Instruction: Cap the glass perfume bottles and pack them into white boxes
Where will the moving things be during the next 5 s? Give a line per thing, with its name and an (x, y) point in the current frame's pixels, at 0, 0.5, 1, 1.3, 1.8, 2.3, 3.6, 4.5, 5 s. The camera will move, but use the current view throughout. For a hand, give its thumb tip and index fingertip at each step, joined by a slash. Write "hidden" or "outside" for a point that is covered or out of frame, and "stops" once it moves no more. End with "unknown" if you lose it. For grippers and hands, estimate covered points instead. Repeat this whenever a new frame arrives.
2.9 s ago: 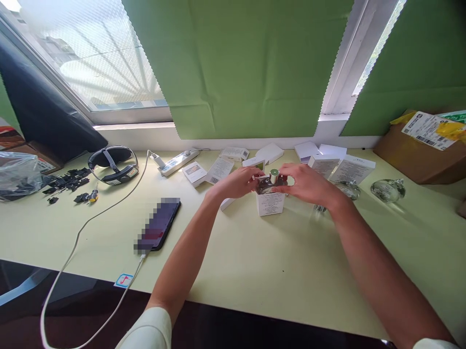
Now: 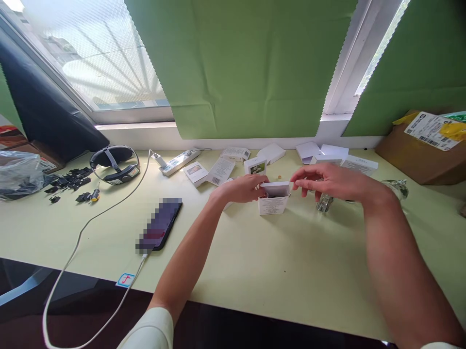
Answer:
left hand: (264, 192)/(266, 193) (270, 193)/(269, 190) (269, 192)/(272, 191) (274, 192)/(271, 192) (276, 183)/(266, 191) (276, 184)/(267, 192) (265, 191)/(269, 190) (270, 194)/(271, 192) (269, 198)/(274, 191)
right hand: (296, 184)/(289, 185) (288, 186)/(279, 188) (288, 190)/(278, 194) (288, 192)/(274, 192) (289, 195)/(284, 199) (286, 199)/(281, 197) (279, 184)/(283, 196) (283, 200)/(278, 197) (281, 191)/(277, 192)

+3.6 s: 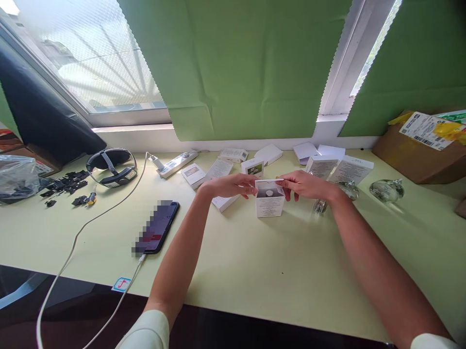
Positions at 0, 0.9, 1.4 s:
right hand: (275, 186)/(280, 197) (279, 201)/(274, 198) (277, 193)/(273, 194)

